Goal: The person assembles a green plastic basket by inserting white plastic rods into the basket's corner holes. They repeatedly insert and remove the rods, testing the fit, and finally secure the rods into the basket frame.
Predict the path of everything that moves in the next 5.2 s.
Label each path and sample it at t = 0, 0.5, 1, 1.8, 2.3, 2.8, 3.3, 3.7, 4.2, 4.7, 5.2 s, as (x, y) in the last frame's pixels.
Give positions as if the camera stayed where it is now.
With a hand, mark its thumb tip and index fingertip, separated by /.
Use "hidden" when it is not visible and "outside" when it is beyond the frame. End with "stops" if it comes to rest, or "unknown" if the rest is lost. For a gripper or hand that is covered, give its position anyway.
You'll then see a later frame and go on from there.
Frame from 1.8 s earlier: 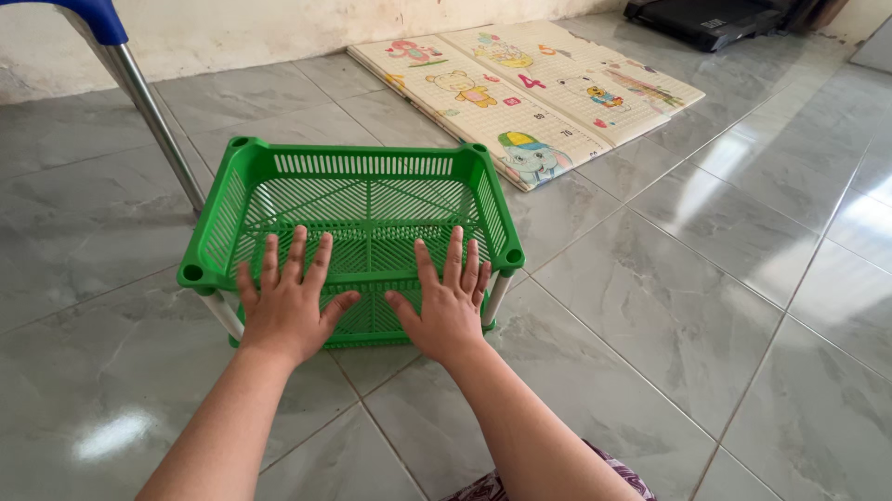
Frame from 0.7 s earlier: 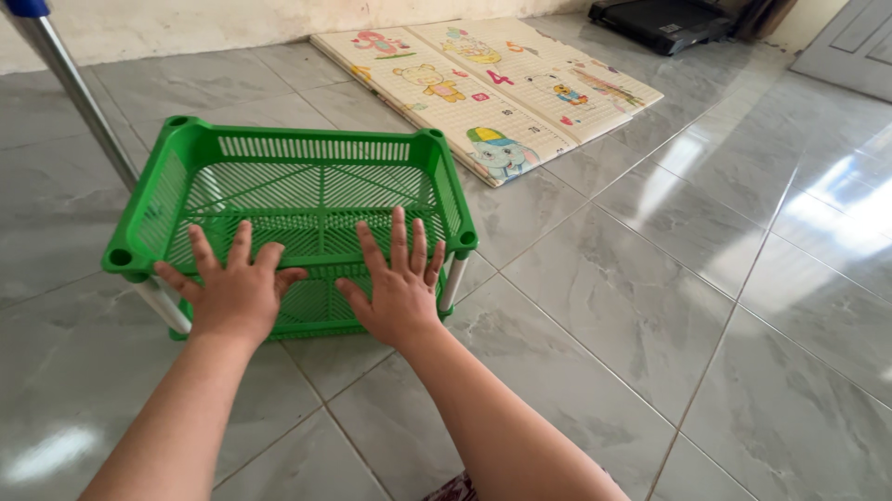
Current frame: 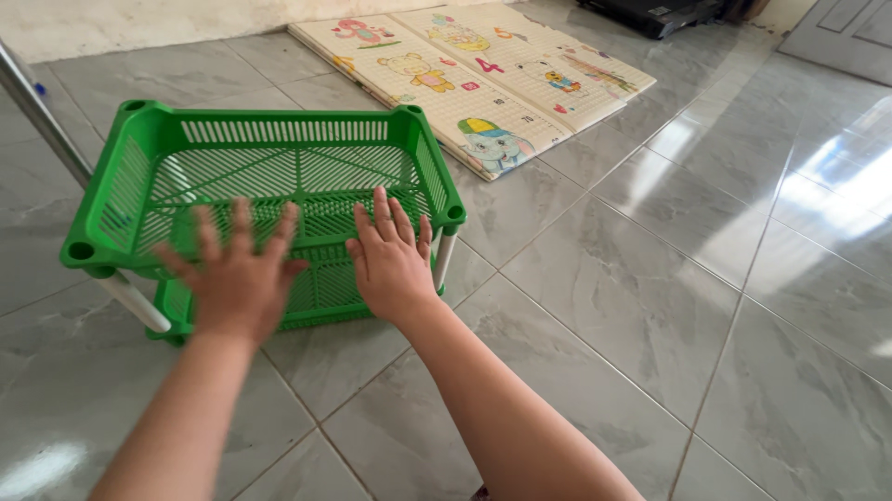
green two-tier plastic basket rack: (279, 216) (270, 218) (260, 225) (219, 238) (236, 253) (260, 255) (264, 259) (263, 257) (266, 260) (232, 277) (217, 275)
white plastic rod: (443, 260) (443, 260) (431, 255) (373, 231) (393, 235) (396, 239) (397, 236) (385, 240) (371, 244) (356, 249) (343, 268)
left hand: (306, 262)/(295, 207) (302, 257)/(308, 243) (271, 246)/(280, 226) (357, 188)/(336, 161) (371, 184)/(350, 175) (377, 193)/(361, 182) (379, 193)/(368, 190) (381, 194)/(369, 186) (374, 199)/(366, 185) (363, 182)/(300, 167) (346, 150)/(288, 149)
right hand: (353, 244)/(361, 206) (343, 259)/(350, 220) (399, 230)/(442, 199) (357, 216)/(373, 178) (374, 211)/(397, 173) (377, 218)/(408, 178) (384, 219)/(408, 182) (378, 213)/(413, 175) (379, 209)/(411, 180) (331, 222)/(335, 223) (316, 221)/(305, 245)

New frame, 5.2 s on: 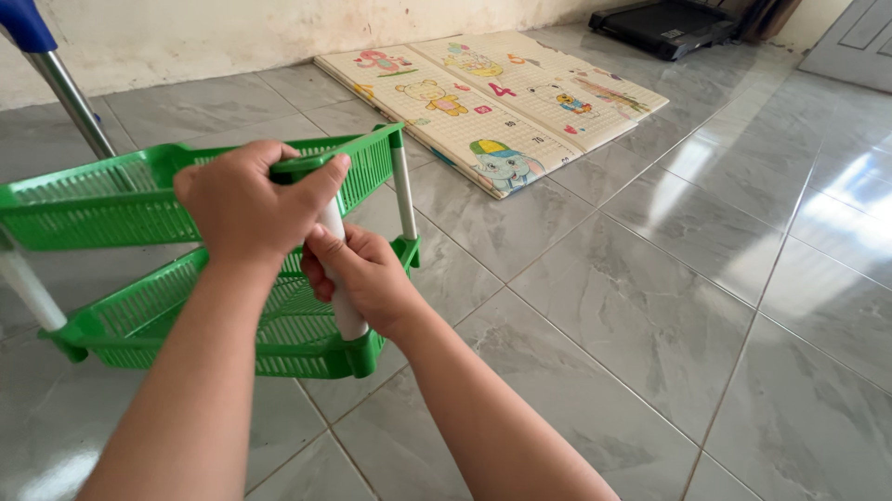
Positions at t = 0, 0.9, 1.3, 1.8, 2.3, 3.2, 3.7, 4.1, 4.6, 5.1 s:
green two-tier plastic basket rack: (216, 257) (233, 242) (247, 240) (289, 208) (306, 204) (301, 239) (298, 241) (309, 239) stops
white plastic rod: (339, 271) (332, 266) (342, 262) (378, 230) (370, 237) (344, 261) (346, 261) (346, 268) (343, 269) (338, 271)
left hand: (342, 168)/(294, 168) (327, 141)/(289, 154) (332, 148)/(293, 121) (399, 270)/(365, 266) (354, 296)/(333, 287) (293, 305)/(269, 251) (294, 314)/(275, 266) (291, 307)/(272, 263) (291, 312)/(278, 262) (285, 309)/(281, 262)
right hand: (316, 229)/(307, 251) (302, 226)/(292, 209) (322, 221)/(306, 214) (388, 194)/(360, 194) (391, 197)/(369, 214) (298, 298)/(284, 263) (299, 304)/(281, 267) (303, 297)/(280, 271) (288, 300)/(283, 272) (275, 304)/(280, 273)

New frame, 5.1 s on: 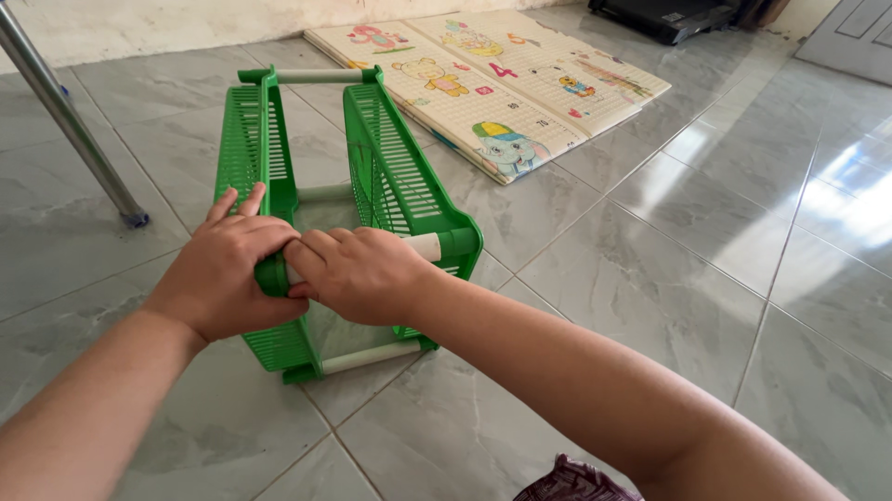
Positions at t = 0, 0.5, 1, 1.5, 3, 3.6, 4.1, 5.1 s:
white plastic rod: (365, 257) (369, 246) (369, 260) (374, 264) (373, 274) (377, 274) (377, 262) (381, 277)
left hand: (303, 300)/(298, 247) (316, 299)/(300, 230) (311, 299)/(303, 246) (311, 310)/(302, 249) (312, 308)/(296, 272) (322, 310)/(300, 273) (305, 323)/(302, 242) (270, 332)/(294, 281)
right hand: (296, 294)/(301, 259) (318, 284)/(308, 244) (304, 284)/(306, 261) (314, 303)/(318, 266) (308, 295)/(315, 274) (318, 303)/(316, 269) (313, 309)/(312, 261) (321, 325)/(315, 289)

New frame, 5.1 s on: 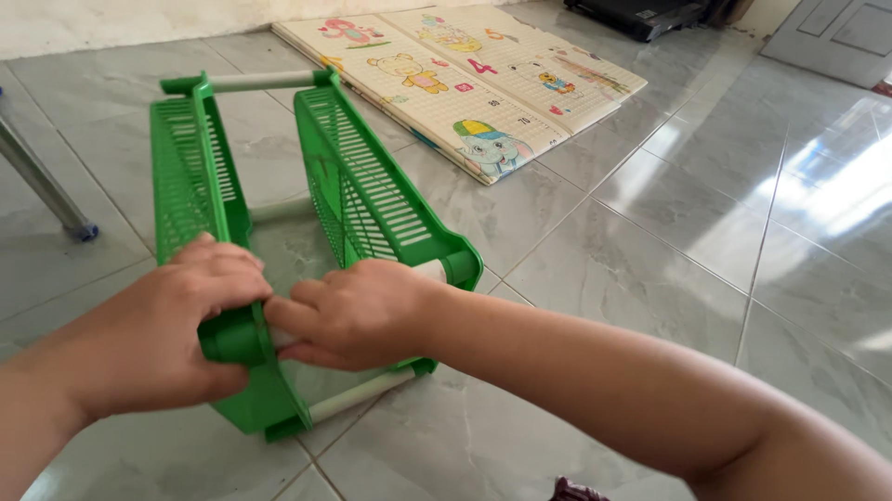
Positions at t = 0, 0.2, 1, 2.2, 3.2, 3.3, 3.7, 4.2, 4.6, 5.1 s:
green two-tier plastic basket rack: (295, 244) (299, 245) (295, 250) (297, 238) (289, 240) (289, 241) (303, 230) (224, 240) (210, 247) (243, 223)
white plastic rod: (360, 301) (357, 301) (339, 308) (373, 275) (322, 272) (326, 276) (392, 259) (378, 255) (387, 261) (364, 257)
left hand: (234, 368)/(261, 309) (263, 377)/(268, 285) (244, 338)/(229, 307) (340, 310)/(304, 288) (422, 283)/(399, 255) (418, 281)/(402, 247) (360, 296)/(341, 287) (378, 336)/(390, 255) (388, 317)/(401, 238) (350, 314)/(382, 244)
right hand: (293, 360)/(284, 319) (290, 357)/(281, 310) (262, 357)/(261, 309) (443, 270)/(413, 225) (424, 276)/(409, 242) (432, 274)/(409, 240) (425, 238)/(449, 239) (402, 174)/(389, 189) (390, 171)/(394, 196) (403, 194)/(400, 220)

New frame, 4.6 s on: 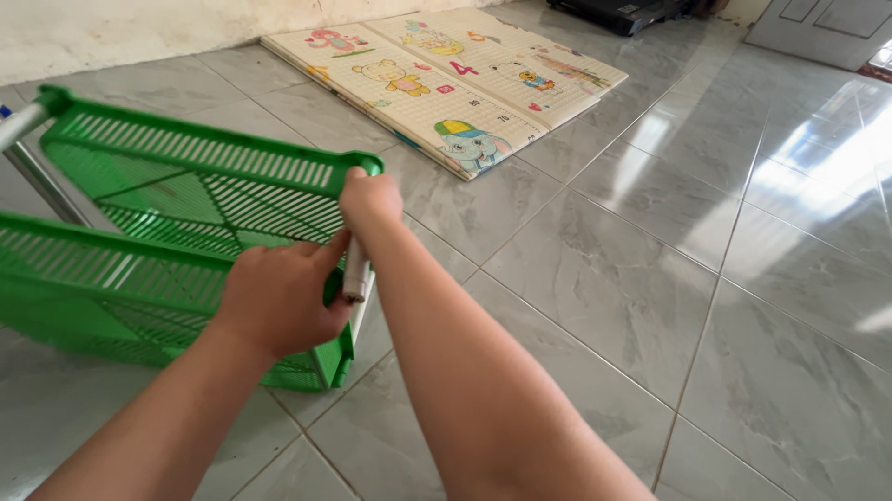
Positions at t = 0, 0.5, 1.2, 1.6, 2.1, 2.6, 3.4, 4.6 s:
green two-tier plastic basket rack: (188, 244) (216, 220) (231, 224) (254, 232) (263, 234) (264, 251) (264, 251) (234, 247)
white plastic rod: (358, 253) (333, 250) (290, 278) (263, 270) (259, 273) (327, 231) (208, 217) (125, 414)
left hand: (343, 300)/(353, 228) (307, 298)/(337, 235) (357, 234)/(342, 222) (380, 236)/(355, 242) (341, 249)/(347, 179) (312, 171)/(304, 168) (208, 204)/(207, 189) (132, 402)/(129, 400)
right hand: (356, 169)/(364, 193) (366, 190)/(367, 215) (372, 197)/(378, 213) (400, 184)/(394, 207) (407, 177)/(391, 211) (344, 224)/(339, 226) (265, 211)/(255, 210) (184, 279)/(194, 241)

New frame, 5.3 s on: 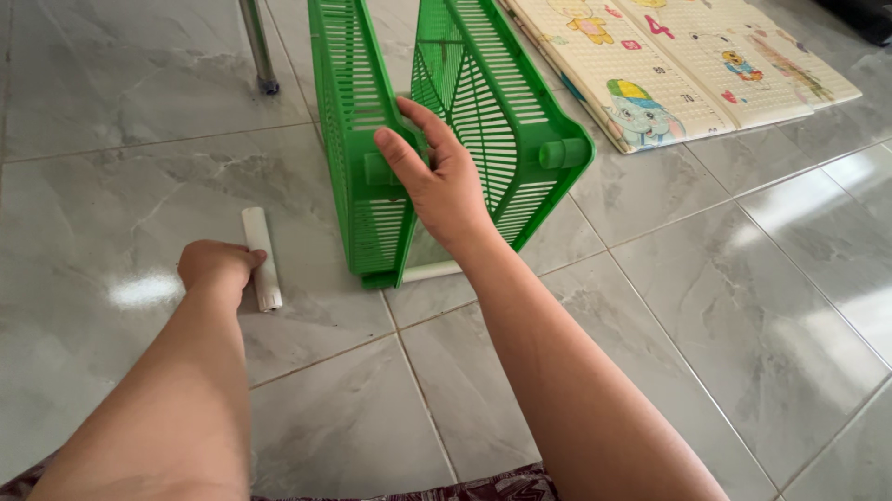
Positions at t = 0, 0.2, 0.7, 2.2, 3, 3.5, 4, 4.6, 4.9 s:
green two-tier plastic basket rack: (429, 139) (433, 138) (456, 121) (458, 126) (502, 126) (443, 123) (426, 131) (395, 120) (377, 114)
white plastic rod: (262, 259) (265, 260) (291, 250) stops
left hand: (262, 256)/(250, 257) (261, 254)/(250, 256) (260, 69)/(252, 62) (442, 202)/(461, 203) (438, 233)/(430, 213) (387, 234)/(386, 218) (365, 247)/(364, 229) (505, 114)/(455, 104) (587, 85)/outside
right hand: (383, 137)/(395, 104) (386, 137)/(395, 105) (415, 142)/(422, 96) (490, 182)/(503, 157) (517, 179)/(522, 166) (511, 187)/(509, 176) (605, 120)/(584, 107) (527, 111)/(547, 88) (503, 121)/(510, 114)

